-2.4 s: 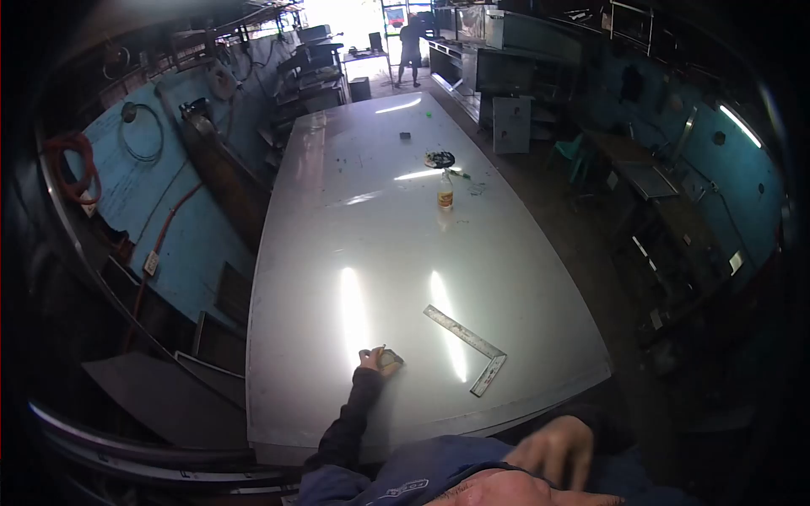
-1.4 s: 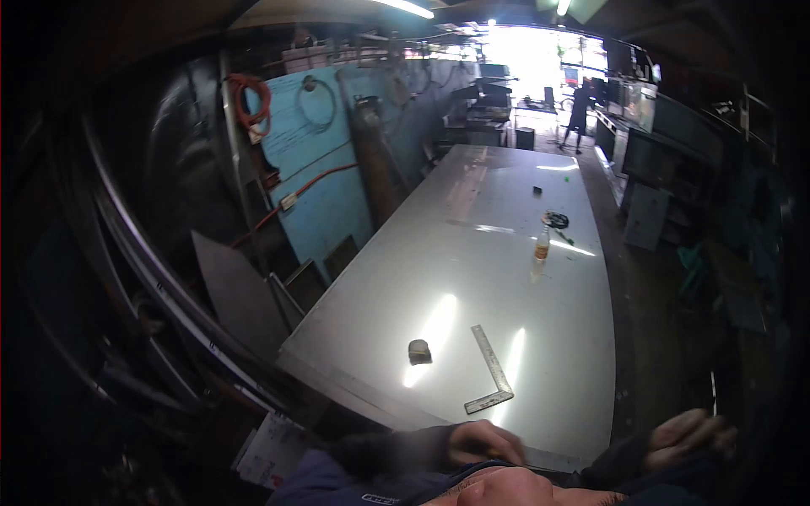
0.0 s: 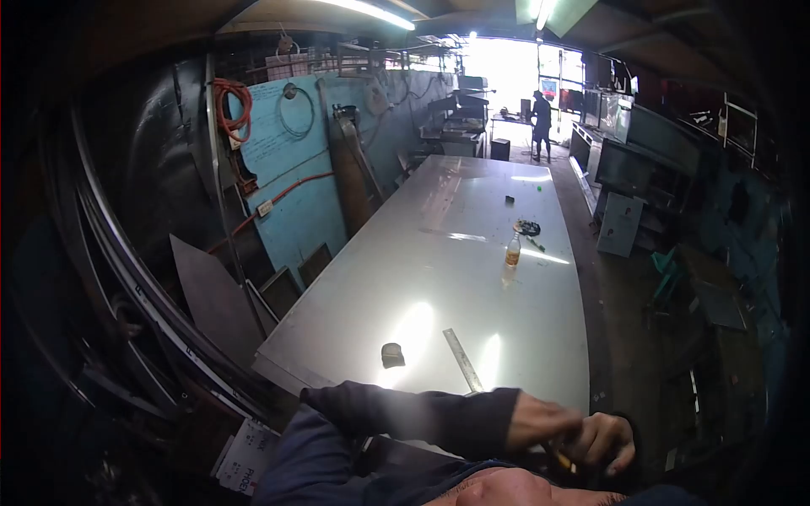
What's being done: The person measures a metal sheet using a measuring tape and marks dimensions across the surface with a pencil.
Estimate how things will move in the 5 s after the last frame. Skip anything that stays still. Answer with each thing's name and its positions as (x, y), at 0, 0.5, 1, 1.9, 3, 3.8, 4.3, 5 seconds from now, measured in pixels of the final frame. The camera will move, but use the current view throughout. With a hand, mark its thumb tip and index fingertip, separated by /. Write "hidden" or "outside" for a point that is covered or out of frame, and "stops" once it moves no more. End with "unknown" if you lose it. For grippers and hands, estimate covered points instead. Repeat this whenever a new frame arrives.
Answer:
yellow pencil: (561, 459) (490, 432) hidden hidden hidden hidden hidden (396, 452)
left hand: (553, 447)/(565, 429) (488, 440)/(492, 441) (561, 431)/(563, 419) outside/(569, 496) (401, 467)/(389, 446) outside/(324, 492) (335, 484)/(352, 478) (458, 489)/(470, 492)
right hand: (607, 474)/(584, 477) (611, 494)/(577, 492) (628, 409)/(569, 448) (544, 462)/(528, 467) (352, 471)/(368, 476) (336, 499)/(353, 496) (503, 464)/(504, 459) outside

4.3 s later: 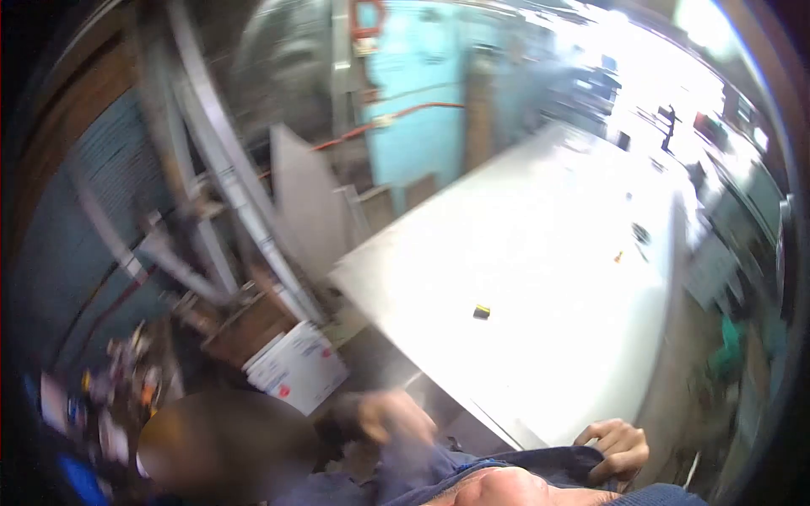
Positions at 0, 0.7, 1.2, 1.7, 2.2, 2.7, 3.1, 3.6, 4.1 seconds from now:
yellow pencil: hidden (552, 465) outside (513, 400) (511, 362) (516, 368) (452, 346) (431, 317) (431, 319)
left hand: (404, 448)/(422, 443) outside outside (588, 379)/(589, 374) (522, 378)/(520, 375) (523, 385)/(523, 381) (456, 352)/(454, 351) (431, 326)/(429, 319) (431, 324)/(429, 320)
right hand: (598, 488)/(591, 479) outside outside unknown

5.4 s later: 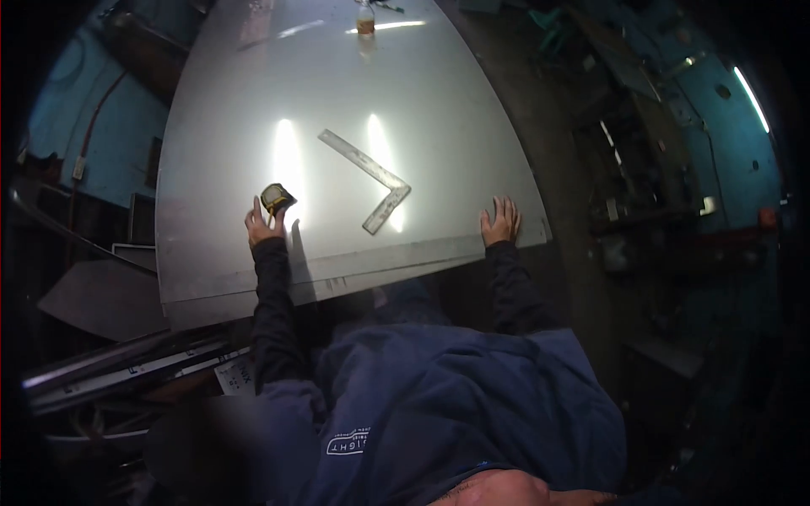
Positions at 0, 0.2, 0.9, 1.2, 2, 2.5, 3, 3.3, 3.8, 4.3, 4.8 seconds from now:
black and yellow tape measure: (277, 199) (278, 197) (277, 199) (276, 200) (276, 200) (275, 199) (379, 199) (562, 264) (603, 247) (620, 187) (601, 133)
yellow pencil: (271, 216) (280, 206) (285, 210) (286, 211) (287, 209) (288, 210) (370, 205) (552, 250) (583, 231) (598, 142) (545, 82)
left hand: (283, 210)/(255, 197) (289, 207)/(264, 188) (294, 210)/(263, 192) (294, 210)/(263, 193) (295, 210)/(263, 193) (295, 208)/(261, 194) (381, 203)/(367, 201) (556, 255)/(557, 261) (596, 240)/(585, 239) (605, 151)/(600, 152) (551, 80)/(544, 82)
right hand: (489, 216)/(500, 201) (492, 222)/(500, 206) (497, 223)/(501, 209) (497, 223)/(501, 209) (497, 224)/(501, 210) (497, 223)/(501, 209) (504, 244)/(502, 233) (580, 259)/(559, 251) (602, 248)/(597, 235) (621, 185)/(617, 179) (596, 122)/(594, 125)

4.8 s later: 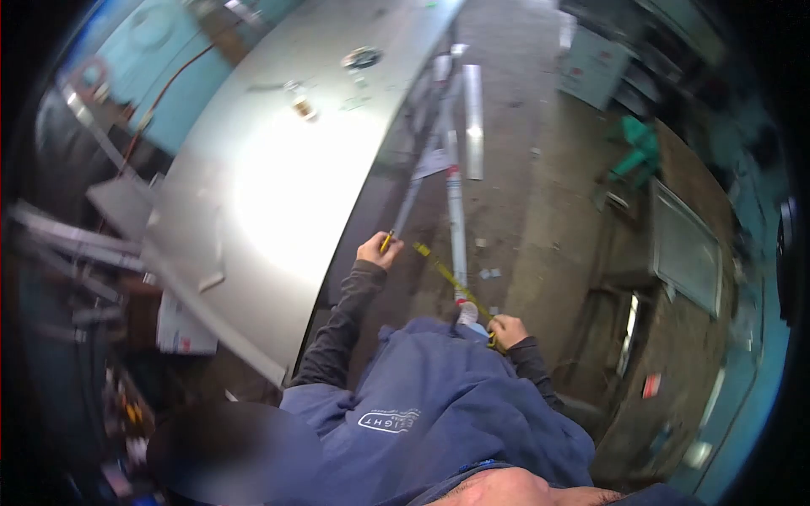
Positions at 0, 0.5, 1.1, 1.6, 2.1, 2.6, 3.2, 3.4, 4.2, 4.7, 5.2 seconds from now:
black and yellow tape measure: (497, 340) (417, 196) (365, 148) (363, 144) (366, 146) (368, 148) (369, 147) (368, 146) (368, 146) (362, 133) (320, 103)
yellow pencil: (386, 242) (318, 234) (321, 172) (337, 160) (347, 174) (351, 174) (350, 173) (348, 174) (348, 170) (315, 176) (297, 137)
left hand: (399, 242)/(392, 239) (329, 221)/(333, 225) (333, 164)/(330, 164) (350, 151)/(348, 147) (361, 167)/(356, 165) (364, 169)/(359, 164) (363, 168)/(359, 163) (361, 168)/(357, 163) (361, 166)/(356, 161) (329, 165)/(331, 163) (305, 115)/(315, 115)
right hand: (494, 323)/(492, 324) (422, 208)/(425, 217) (380, 171)/(381, 177) (376, 169)/(377, 173) (378, 169)/(378, 174) (379, 170)/(379, 175) (378, 169)/(379, 175) (378, 169)/(379, 174) (379, 170)/(380, 174) (360, 164)/(368, 163) (386, 120)/(386, 109)

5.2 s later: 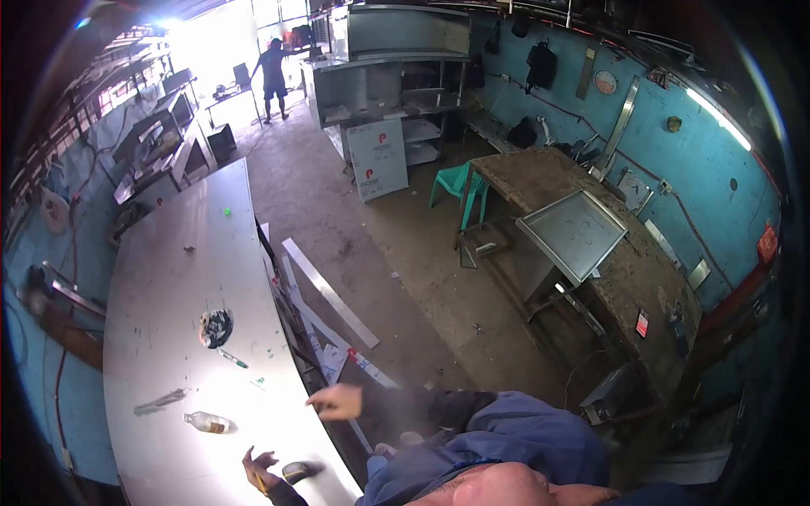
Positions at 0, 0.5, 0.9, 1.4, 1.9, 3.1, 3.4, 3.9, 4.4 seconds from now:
black and yellow tape measure: (297, 472) (297, 472) (297, 472) hidden hidden (282, 495) outside outside outside
yellow pencil: (259, 481) (215, 404) (189, 492) outside hidden outside outside outside outside
left hand: (245, 458)/(249, 447) (212, 368)/(215, 344) (215, 446)/(215, 424) outside outside outside outside outside outside
right hand: (323, 418)/(309, 404) (528, 312)/(522, 296) (614, 456)/(604, 464) outside outside (310, 494)/(283, 495) outside outside (340, 499)/(336, 494)

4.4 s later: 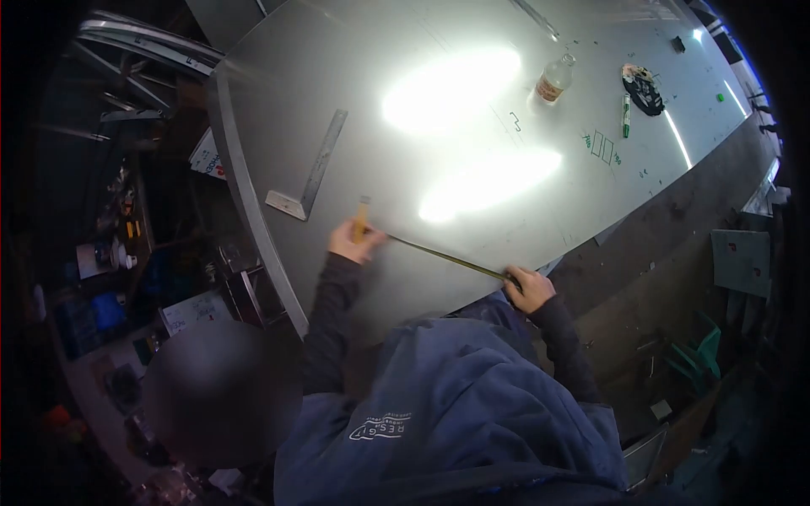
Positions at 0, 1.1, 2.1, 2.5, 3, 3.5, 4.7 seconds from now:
black and yellow tape measure: (515, 283) (393, 378) (366, 375) (326, 374) (312, 384) (280, 353) (306, 342)
yellow pencil: (361, 220) (303, 330) (252, 313) (243, 267) (256, 185) (243, 197) (266, 170)
left hand: (382, 233)/(369, 228) (311, 333)/(311, 338) (254, 311)/(257, 305) (247, 271)/(248, 266) (254, 192)/(257, 181) (247, 185)/(250, 180) (259, 176)/(266, 171)
right hand: (509, 282)/(510, 273) (408, 346)/(411, 351) (382, 344)/(384, 346) (354, 349)/(361, 347) (343, 364)/(348, 365) (313, 350)/(320, 351) (336, 339)/(343, 341)

